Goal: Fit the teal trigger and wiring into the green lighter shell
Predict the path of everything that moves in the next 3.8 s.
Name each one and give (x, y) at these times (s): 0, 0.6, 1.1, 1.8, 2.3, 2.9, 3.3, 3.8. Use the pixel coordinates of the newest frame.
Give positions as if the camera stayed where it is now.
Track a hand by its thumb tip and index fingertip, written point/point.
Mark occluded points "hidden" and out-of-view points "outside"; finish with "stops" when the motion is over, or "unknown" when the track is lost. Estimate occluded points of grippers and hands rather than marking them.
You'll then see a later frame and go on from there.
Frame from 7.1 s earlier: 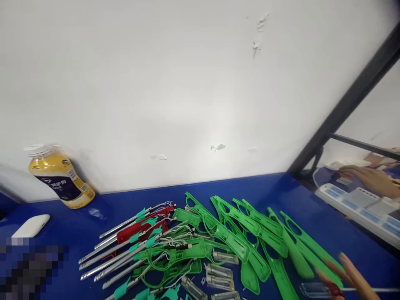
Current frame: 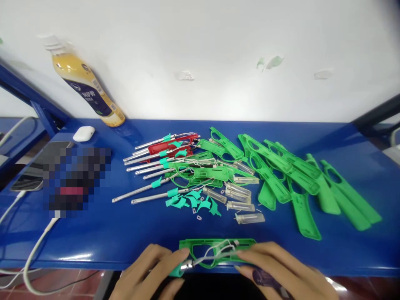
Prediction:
metal nozzle tube with teal collar and wiring: hidden hidden (176, 247) (172, 250) (171, 250) stops

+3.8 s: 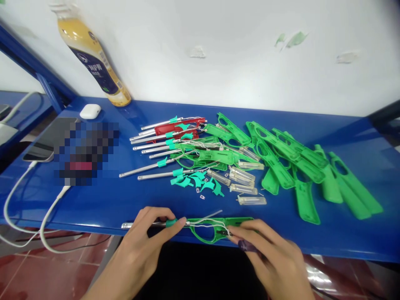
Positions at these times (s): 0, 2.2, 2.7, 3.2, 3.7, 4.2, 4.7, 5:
teal plastic trigger: (209, 184) (206, 233) (213, 234) (213, 233) stops
left hand: (155, 229)/(187, 220) (179, 242)/(192, 232) (182, 241)/(198, 233) (189, 233)/(201, 228) (190, 230)/(200, 228) (186, 230)/(199, 223) (187, 227)/(200, 224) (185, 233)/(209, 226)

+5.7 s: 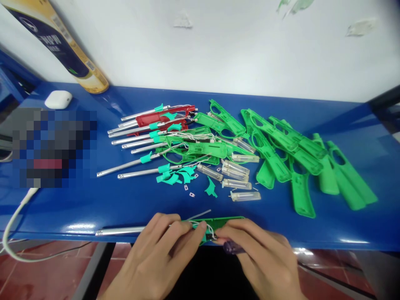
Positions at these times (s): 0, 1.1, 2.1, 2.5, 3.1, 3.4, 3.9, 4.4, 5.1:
green lighter shell half: (212, 228) (211, 228) (211, 225) (210, 227) (210, 227) (209, 225) (207, 225) stops
metal nozzle tube with teal collar and wiring: (159, 228) (156, 229) (155, 231) (154, 231) (154, 231) (154, 231) (152, 228) stops
teal plastic trigger: (203, 233) (201, 233) (202, 230) (200, 231) (199, 232) (199, 231) (196, 230) stops
screwdriver with dark purple handle: (233, 247) (236, 253) (234, 245) (229, 253) (226, 259) (226, 255) (223, 254) (221, 253) (219, 251)
left hand: (184, 244)/(204, 228) (181, 233)/(199, 223) (181, 236)/(199, 225) (181, 239)/(197, 226) (180, 237)/(197, 228) (174, 234)/(196, 226) (176, 232)/(192, 227) (169, 230)/(192, 228) (184, 229)/(186, 227)
right hand: (232, 237)/(218, 236) (236, 234)/(219, 239) (231, 233)/(216, 233) (237, 236)/(216, 230) (240, 239)/(214, 232) (240, 234)/(216, 232) (236, 231)/(212, 229) (233, 229)/(211, 231) (226, 229)/(208, 228)

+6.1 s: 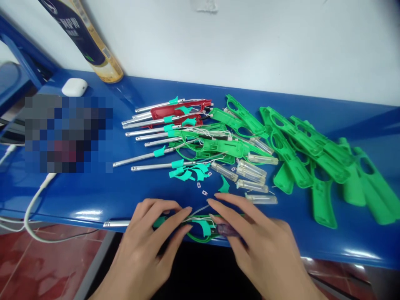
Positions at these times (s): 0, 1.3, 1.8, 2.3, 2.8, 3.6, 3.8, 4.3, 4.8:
screwdriver with dark purple handle: (227, 230) (265, 245) (305, 242) (368, 257) outside (276, 185) (258, 178) (244, 173) (238, 171)
left hand: (179, 222)/(193, 210) (174, 219)/(190, 211) (165, 211)/(183, 208) (166, 216)/(185, 212) (174, 169)/(182, 166) (173, 167)/(179, 166) (175, 168)/(182, 165) (184, 173)/(190, 172) (182, 174)/(187, 175)
right hand: (238, 218)/(210, 201) (264, 229)/(236, 216) (297, 239)/(285, 229) (359, 260)/(331, 233) outside/(387, 163) (247, 174)/(245, 178) (234, 172)/(235, 181) (229, 170)/(229, 171) (230, 171)/(231, 170)

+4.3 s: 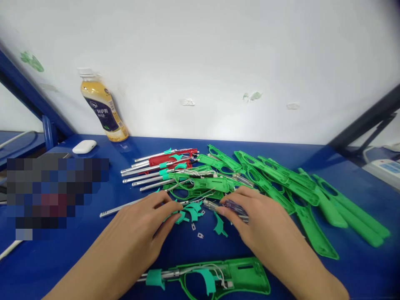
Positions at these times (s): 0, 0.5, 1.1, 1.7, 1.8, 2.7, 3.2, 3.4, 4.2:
screwdriver with dark purple handle: (236, 208) (231, 207) (242, 205) (247, 205) (247, 206) (244, 216) (244, 224) (245, 222) (238, 237)
clear plastic fuel tank: (216, 208) (215, 208) (220, 195) (223, 193) (221, 193) (216, 203) (212, 211) (213, 208) (209, 223)
small metal clip: (200, 236) (200, 236) (200, 236) (202, 236) (201, 234) (195, 203) (194, 203) (195, 202) hidden
left hand: (180, 210)/(185, 211) (178, 212)/(183, 215) (170, 209)/(175, 209) (189, 230)/(199, 233) (185, 232)/(198, 238) (184, 208)/(196, 207) (178, 207)/(185, 215) (176, 207)/(179, 222) (171, 220)/(178, 255)
right hand: (221, 205)/(222, 208) (223, 208)/(224, 207) (230, 200)/(217, 192) (229, 201)/(222, 197) (229, 200)/(221, 197) (226, 208)/(213, 206) (221, 217)/(199, 204) (223, 216)/(201, 203) (236, 229)/(198, 217)

